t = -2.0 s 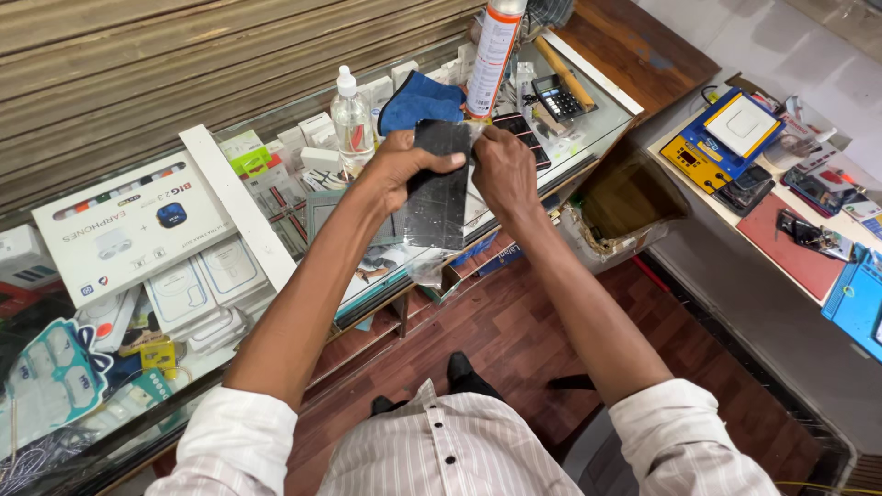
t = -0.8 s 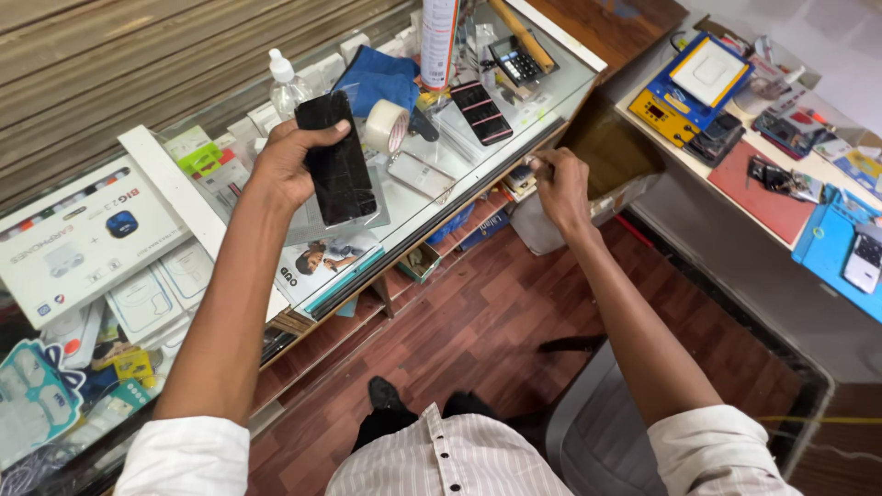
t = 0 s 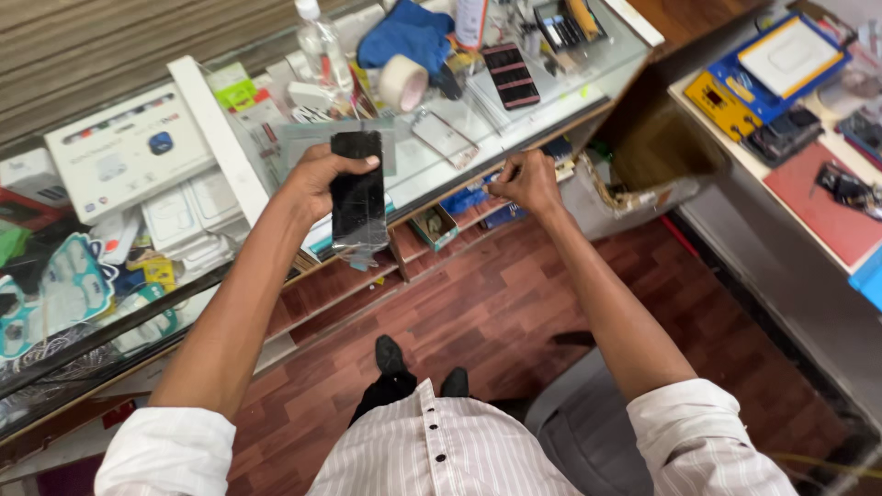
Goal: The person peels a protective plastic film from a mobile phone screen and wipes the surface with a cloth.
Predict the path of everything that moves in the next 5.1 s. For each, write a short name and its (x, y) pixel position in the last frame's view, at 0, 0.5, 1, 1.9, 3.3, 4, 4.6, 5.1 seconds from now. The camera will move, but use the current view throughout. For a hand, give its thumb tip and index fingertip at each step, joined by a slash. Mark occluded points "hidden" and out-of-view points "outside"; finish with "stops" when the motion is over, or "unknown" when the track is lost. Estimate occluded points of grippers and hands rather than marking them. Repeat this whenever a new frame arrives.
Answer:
black smartphone: (358, 190) (406, 181) (356, 187) (338, 157) (352, 120) (365, 123) (390, 130) (421, 129)
cracked clear screen protector film: (358, 193) (405, 185) (356, 190) (338, 160) (353, 123) (366, 127) (391, 134) (421, 131)
roll of clear tape: (402, 83) (402, 83) (402, 83) (362, 33) outside stops
left hand: (370, 164)/(368, 152) (426, 159)/(424, 144) (376, 173)/(371, 161) (347, 122)/(349, 121) (360, 86)/(360, 70) (366, 83)/(367, 59) (388, 83)/(395, 74) (418, 78)/(428, 72)
right hand: (489, 185)/(506, 187) (555, 209)/(564, 212) (533, 215)/(532, 207) (406, 115)/(392, 106) (425, 157)/(402, 129) (427, 111)/(421, 107) (440, 64)/(417, 51) (476, 68)/(488, 48)

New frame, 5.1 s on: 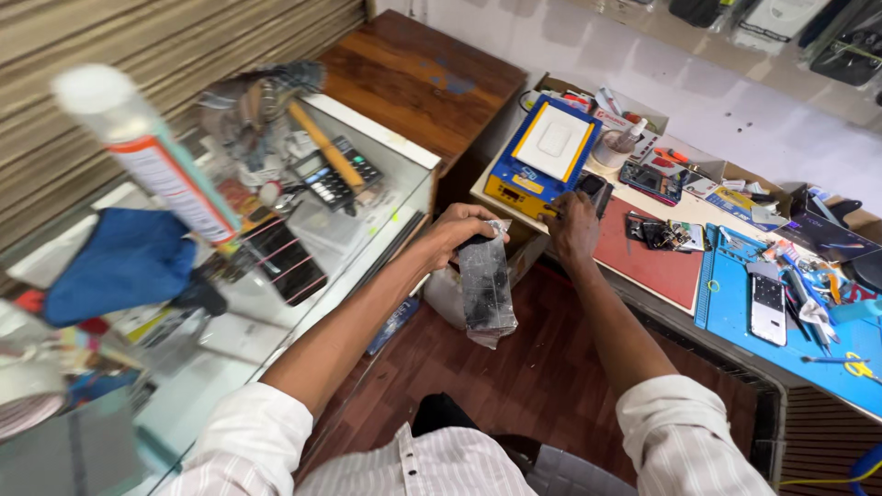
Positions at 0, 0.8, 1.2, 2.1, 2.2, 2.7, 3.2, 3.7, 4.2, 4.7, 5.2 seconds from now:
black smartphone: (485, 278) (462, 274) (441, 253) (417, 248) (416, 247) (407, 246) (399, 247) (399, 247) (400, 255) (410, 257) (403, 259)
cracked clear screen protector film: (485, 281) (462, 277) (443, 256) (417, 251) (417, 250) (407, 248) (399, 249) (400, 250) (400, 258) (411, 260) (403, 262)
small razor blade: hidden (487, 194) (469, 181) (437, 192) (432, 191) (415, 190) (406, 190) (408, 193) (407, 201) (417, 199) (420, 190)
left hand: (494, 233)/(502, 225) (470, 223)/(474, 217) (444, 190)/(443, 191) (426, 183)/(427, 182) (424, 181)/(426, 179) (408, 178)/(412, 173) (403, 181)/(405, 174) (395, 179)/(400, 171) (394, 180)/(407, 183) (402, 192)/(404, 188) (403, 197)/(411, 195)
right hand: (541, 217)/(557, 203) (490, 196)/(493, 181) (472, 188)/(478, 180) (441, 201)/(447, 193) (436, 200)/(443, 195) (417, 200)/(424, 193) (410, 199)/(415, 188) (415, 203)/(419, 194) (417, 213)/(416, 197) (428, 215)/(425, 205) (437, 203)/(425, 196)

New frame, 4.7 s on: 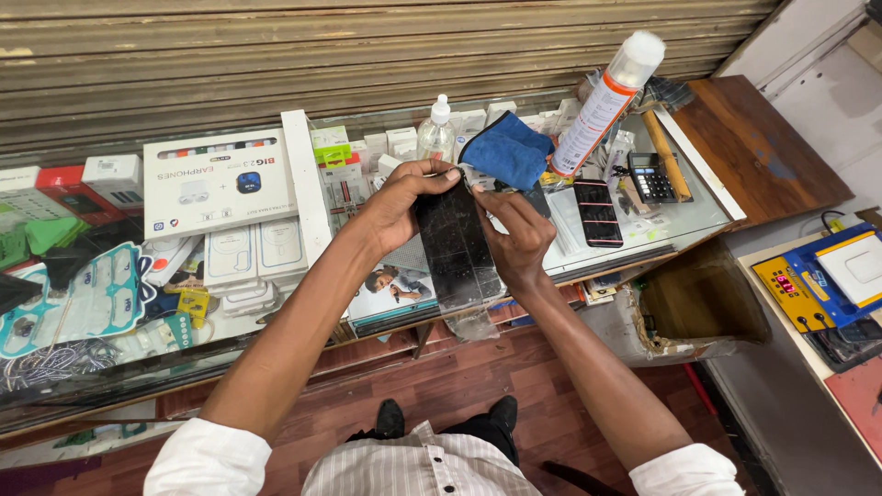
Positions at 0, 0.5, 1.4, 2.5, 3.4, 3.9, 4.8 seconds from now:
black smartphone: (453, 241) (446, 241) (423, 248) (426, 244) (427, 231) (428, 224) (416, 229)
cracked clear screen protector film: (453, 244) (446, 244) (423, 250) (426, 247) (427, 234) (427, 227) (416, 232)
small razor blade: (471, 183) (472, 176) (486, 185) (482, 192) (475, 181) (457, 173) (452, 180)
left hand: (455, 176)/(457, 173) (456, 181)/(462, 180) (463, 197)/(461, 198) (469, 206)/(475, 189) (493, 371)/(532, 346) (448, 180)/(448, 161) (449, 193)/(451, 176)
right hand: (478, 201)/(479, 189) (487, 191)/(476, 183) (493, 187)/(486, 182) (485, 194)/(494, 190) (471, 179)/(476, 182) (466, 186)/(459, 176) (468, 188)/(452, 179)

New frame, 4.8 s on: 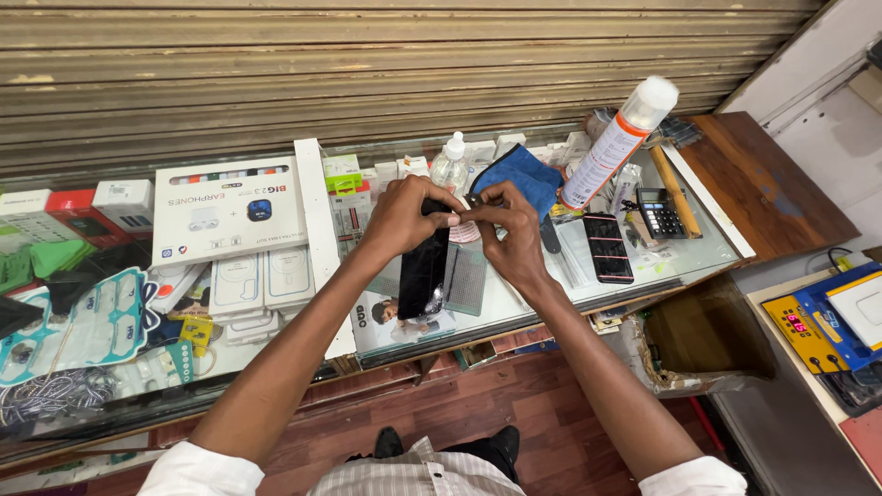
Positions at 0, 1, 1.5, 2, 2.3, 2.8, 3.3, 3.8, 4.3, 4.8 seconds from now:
black smartphone: (425, 259) (438, 259) (442, 261) (440, 260) (441, 259) (439, 264) (445, 272) (446, 266) (452, 261) (448, 254)
cracked clear screen protector film: (425, 262) (438, 261) (442, 264) (440, 262) (441, 262) (439, 267) (445, 274) (446, 269) (452, 264) (448, 257)
small razor blade: (462, 212) (462, 204) (461, 204) (481, 195) (473, 191) (475, 191) (490, 182) (505, 167) (480, 191) (477, 199)
left hand: (458, 224)/(461, 208) (457, 219)/(456, 202) (459, 215)/(461, 203) (466, 225)/(462, 168) (467, 222)/(470, 179) (473, 234)/(470, 184) (480, 250)/(486, 184) (479, 235)/(466, 197) (471, 222)/(455, 192) (462, 213)/(448, 188)
right hand: (477, 220)/(462, 212) (468, 212)/(469, 204) (465, 211)/(464, 204) (482, 200)/(482, 191) (479, 196)/(474, 189) (480, 194)/(475, 190) (498, 182)/(490, 180) (508, 166)/(502, 170) (484, 193)/(488, 188) (479, 205)/(489, 213)

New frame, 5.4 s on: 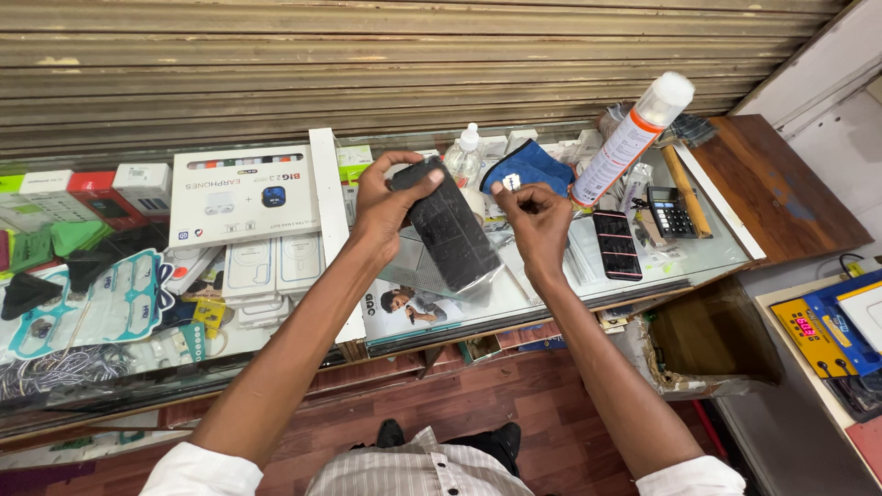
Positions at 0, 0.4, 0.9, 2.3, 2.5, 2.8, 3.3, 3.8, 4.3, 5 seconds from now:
black smartphone: (445, 225) (431, 172) (463, 201) (413, 255) (414, 255) (414, 255) (413, 258) stops
cracked clear screen protector film: (446, 227) (433, 171) (466, 198) (415, 255) (416, 255) (415, 255) (415, 258) stops
small razor blade: (495, 186) hidden hidden (458, 208) (455, 210) (456, 211) (458, 213) (459, 214) stops
left hand: (440, 178)/(422, 161) (409, 177)/(396, 147) (436, 205)/(412, 171) (451, 230)/(454, 199) (451, 231)/(453, 201) (452, 230)/(456, 200) (454, 233)/(454, 203) (453, 233)/(450, 206) (454, 235)/(454, 210) (455, 237)/(452, 217)
right hand: (497, 192)/(503, 205) (539, 170)/(522, 179) (476, 195)/(475, 186) (474, 212)/(467, 208) (473, 215)/(466, 209) (474, 214)/(466, 208) (478, 215)/(469, 209) (481, 215)/(471, 209) (481, 217)/(471, 211) (478, 224)/(468, 215)

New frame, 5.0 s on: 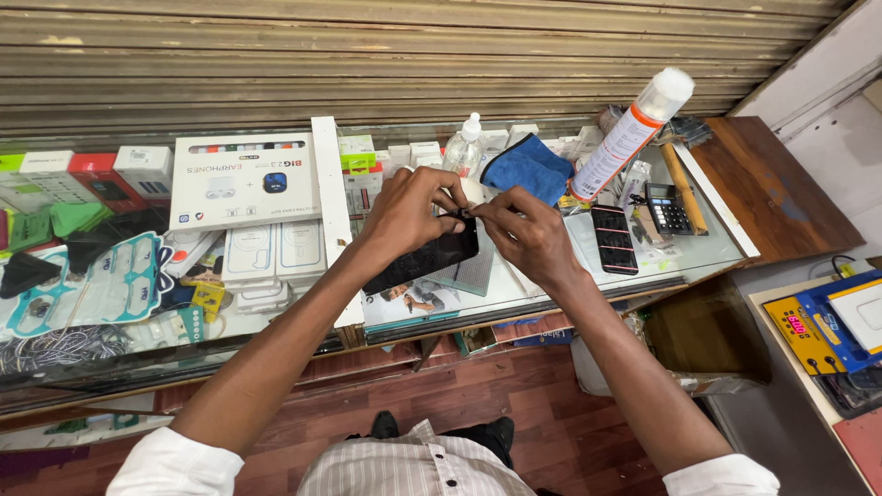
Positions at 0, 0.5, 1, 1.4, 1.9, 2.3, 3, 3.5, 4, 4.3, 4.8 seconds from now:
black smartphone: (419, 255) (420, 253) (423, 256) (425, 256) (424, 257) (423, 256) (425, 251) (452, 246) (471, 245) (484, 240) (491, 243)
cracked clear screen protector film: (420, 255) (422, 253) (424, 256) (427, 256) (425, 257) (424, 256) (427, 251) (449, 244) (467, 240) (475, 233) (478, 239)
small razor blade: (466, 212) (467, 215) (466, 219) (494, 195) (470, 217) (467, 217) (477, 206) (493, 188) hidden hidden hidden
left hand: (461, 229)/(459, 209) (462, 231)/(465, 199) (465, 235)/(466, 183) (467, 234)/(461, 201) (464, 234)/(459, 210) (463, 235)/(460, 210) (462, 226)/(464, 201) (483, 214)/(479, 192) (486, 200)/(476, 181) (475, 182)/(469, 177) (460, 189)/(461, 187)
right hand: (484, 217)/(475, 207) (486, 219)/(476, 210) (484, 223)/(476, 215) (502, 203)/(499, 190) (490, 222)/(482, 216) (488, 221)/(480, 216) (488, 212)/(484, 203) (503, 195)/(504, 183) (508, 205)/(513, 197) (493, 210)/(498, 201) (491, 213)/(495, 205)

